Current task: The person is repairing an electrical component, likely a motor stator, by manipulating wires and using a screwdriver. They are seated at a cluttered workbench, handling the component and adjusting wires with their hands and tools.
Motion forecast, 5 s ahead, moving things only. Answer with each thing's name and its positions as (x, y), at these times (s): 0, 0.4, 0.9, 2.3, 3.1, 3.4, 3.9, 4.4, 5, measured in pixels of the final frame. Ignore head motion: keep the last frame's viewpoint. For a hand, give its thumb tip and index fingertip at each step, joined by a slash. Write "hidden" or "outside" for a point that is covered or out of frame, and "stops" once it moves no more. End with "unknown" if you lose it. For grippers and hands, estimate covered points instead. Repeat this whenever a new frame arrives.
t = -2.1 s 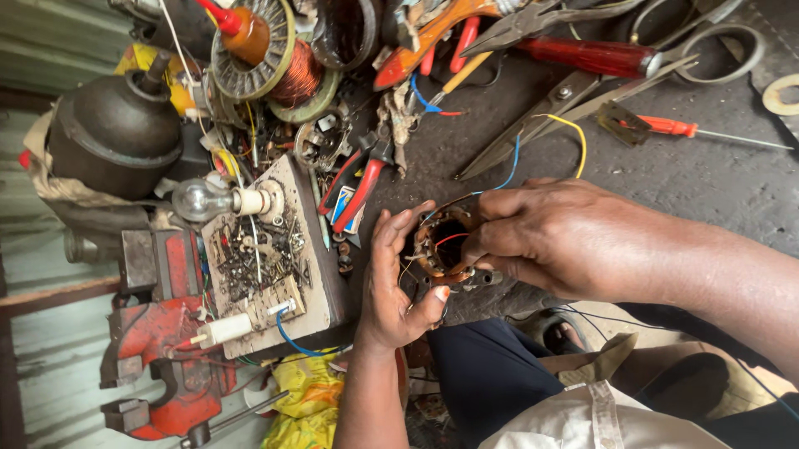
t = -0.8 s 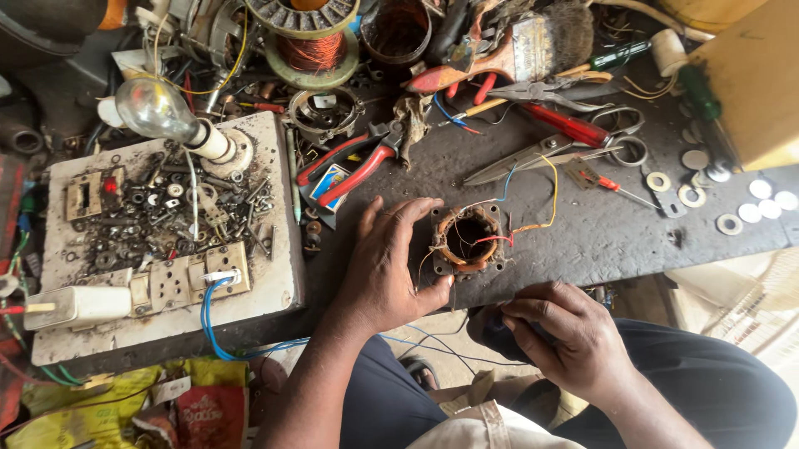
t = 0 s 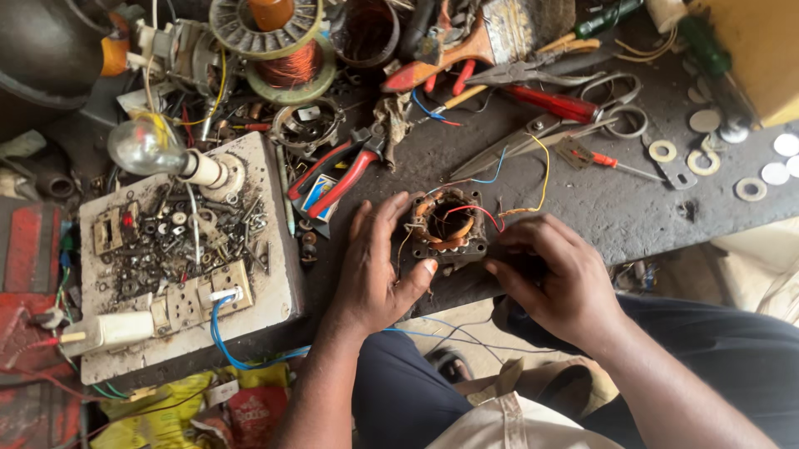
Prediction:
small orange-red screwdriver: (613, 163) (613, 163) (613, 163) (613, 163) (613, 163) (594, 151) (585, 227) (538, 221) (532, 230)
left hand: (432, 262)/(401, 195) (435, 263)/(402, 194) (432, 266)/(404, 196) (429, 309)/(407, 208) (449, 230)/(446, 223) (448, 227)/(441, 222) (448, 238)/(442, 234) stops
right hand: (493, 270)/(505, 242) (499, 263)/(500, 248) (514, 238)/(520, 229) (500, 270)/(502, 248) (592, 189)/(599, 156) (601, 155)/(612, 142) (597, 231)/(597, 207) (541, 232)/(558, 197) (532, 239)/(557, 215)

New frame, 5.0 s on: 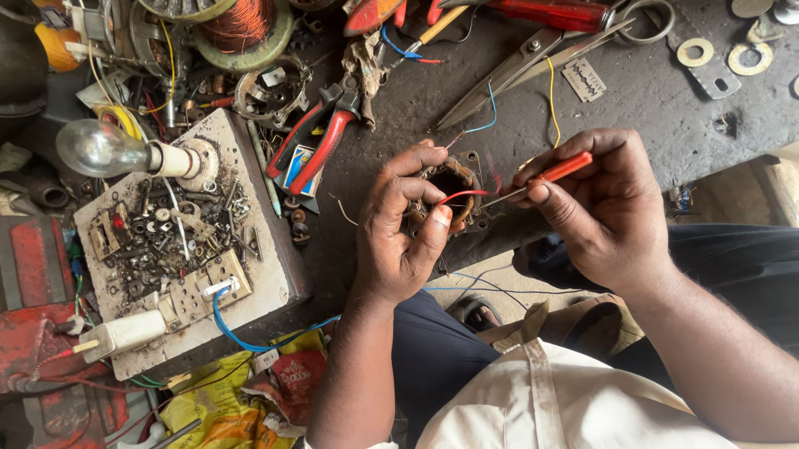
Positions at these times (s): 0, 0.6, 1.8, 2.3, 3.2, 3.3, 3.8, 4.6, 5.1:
small orange-red screwdriver: (539, 181) (526, 174) (526, 177) (526, 179) (506, 160) (506, 159) (544, 185) (533, 188) (524, 180)
left hand: (444, 207)/(438, 198) (469, 231)/(435, 170) (468, 225)/(437, 173) (477, 231)/(439, 172) (483, 235)/(443, 174) (482, 235)/(445, 174) (480, 233)/(442, 177) (479, 234)/(441, 179) (489, 242)/(447, 178)
right hand: (541, 191)/(568, 159) (532, 182)/(548, 143) (537, 189)/(560, 156) (534, 195)/(558, 161) (520, 171)/(516, 141) (520, 168)/(510, 140) (555, 199)/(582, 173) (544, 206)/(566, 178) (539, 198)/(550, 168)

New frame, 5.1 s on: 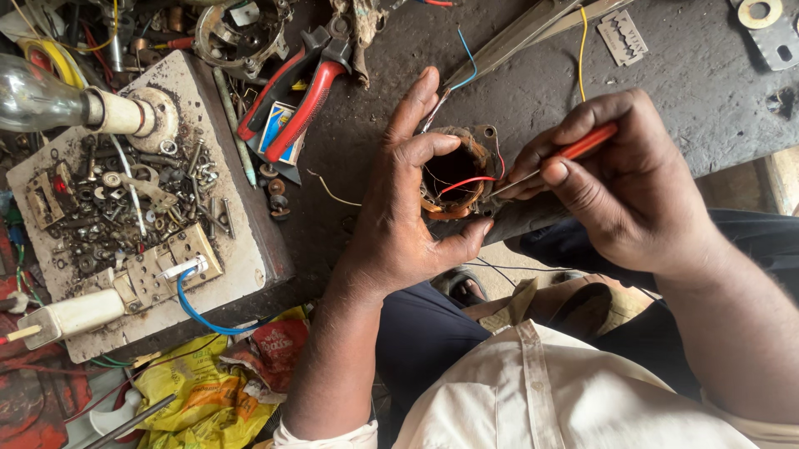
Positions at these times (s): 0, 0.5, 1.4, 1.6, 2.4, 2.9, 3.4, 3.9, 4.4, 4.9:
small orange-red screwdriver: (557, 157) (553, 144) (591, 168) (582, 171) (572, 168) (556, 170) (522, 156) (517, 140) (596, 165) (573, 169)
right hand: (555, 173)/(571, 138) (556, 159)/(551, 135) (587, 182)/(607, 152) (575, 186)/(595, 156) (567, 188)/(587, 152) (546, 191)/(552, 147) (523, 188)/(505, 146) (518, 170)/(503, 130) (595, 175)/(621, 128) (573, 186)/(586, 139)

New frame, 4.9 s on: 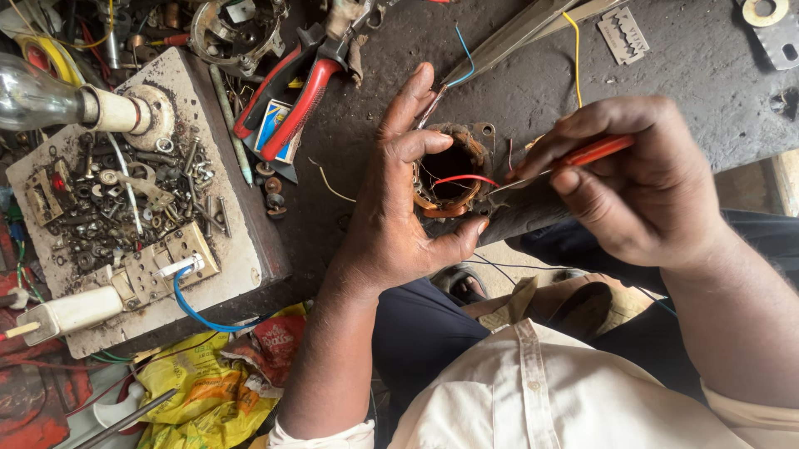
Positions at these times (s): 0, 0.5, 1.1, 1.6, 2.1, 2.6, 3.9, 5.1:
small orange-red screwdriver: (566, 161) (559, 160) (527, 156) (497, 147) (502, 154) (509, 161) hidden hidden
left hand: (486, 216)/(442, 146) (486, 216)/(442, 146) (491, 216)/(445, 140) (493, 220)/(443, 135) (488, 213)/(439, 138) (491, 217)/(438, 144) (487, 210)/(430, 137) (488, 203)/(444, 124)
right hand: (566, 178)/(579, 130) (558, 179)/(567, 129) (526, 177)/(506, 117) (488, 185)/(472, 128) (465, 182)/(473, 130) (509, 192)/(472, 111) (532, 208)/(543, 183) (499, 207)/(512, 186)

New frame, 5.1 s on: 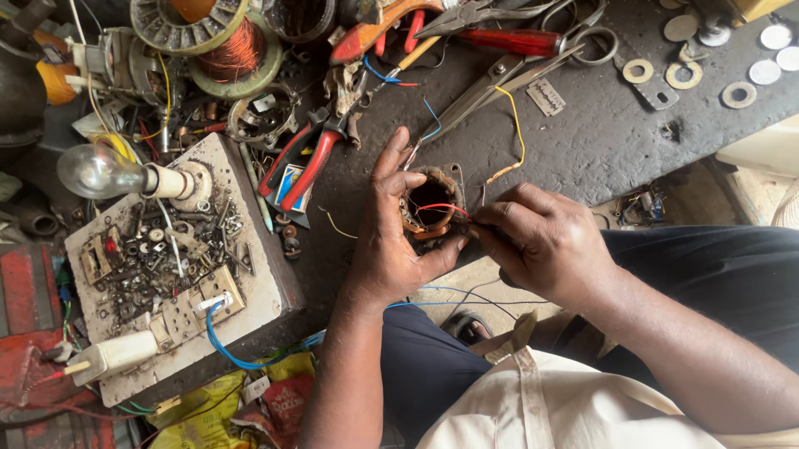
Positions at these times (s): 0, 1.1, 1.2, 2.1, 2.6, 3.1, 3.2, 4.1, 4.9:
small orange-red screwdriver: hidden hidden hidden (510, 201) (499, 197) (519, 250) (519, 246) (526, 216) (594, 261)
left hand: (465, 236)/(420, 176) (467, 234)/(449, 222) (456, 229)/(451, 222) (461, 241)/(457, 233) (463, 240)/(456, 223) (453, 233)/(449, 221) (452, 232)/(449, 220) (451, 232)/(445, 221) (439, 222)/(436, 209)
right hand: (474, 238)/(481, 219) (484, 281)/(462, 230) (520, 270)/(494, 212) (488, 216)/(498, 157) (480, 215)/(479, 145) (493, 257)/(496, 230) (467, 268)/(488, 239) (516, 223)/(522, 206) (602, 247)/(564, 244)

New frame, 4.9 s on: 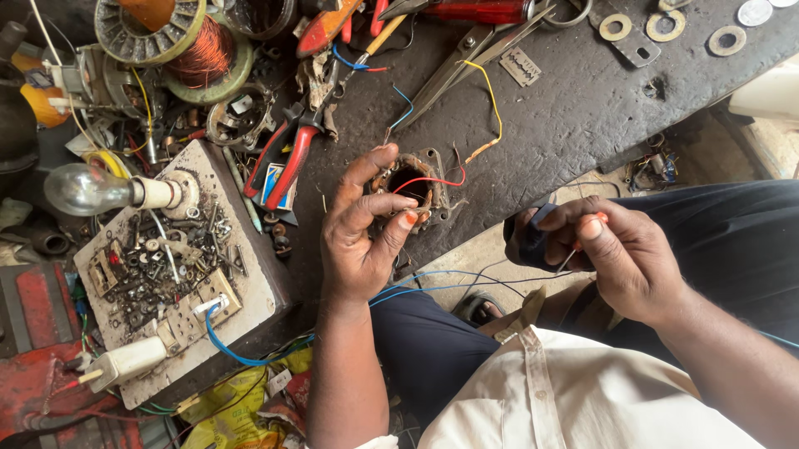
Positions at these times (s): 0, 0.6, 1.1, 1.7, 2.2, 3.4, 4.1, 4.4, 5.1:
small orange-red screwdriver: (582, 241) (527, 282) (442, 232) (459, 234) (462, 223) (510, 246) (492, 205) (478, 208) (481, 201)
left hand: (415, 215)/(411, 202) (416, 206)/(410, 196) (418, 206)/(413, 197) (418, 207)/(413, 197) (419, 208)/(414, 200) (437, 235)/(430, 223) (407, 215)/(392, 178) (410, 209)/(408, 185) (408, 213)/(404, 209)
right hand: (587, 226)/(551, 225) (505, 278)/(492, 267) (462, 277)/(446, 256) (482, 296)/(460, 258) (486, 273)/(465, 250) (482, 236)/(479, 216) (476, 203)/(477, 169) (471, 217)/(466, 182) (452, 188)/(440, 168)

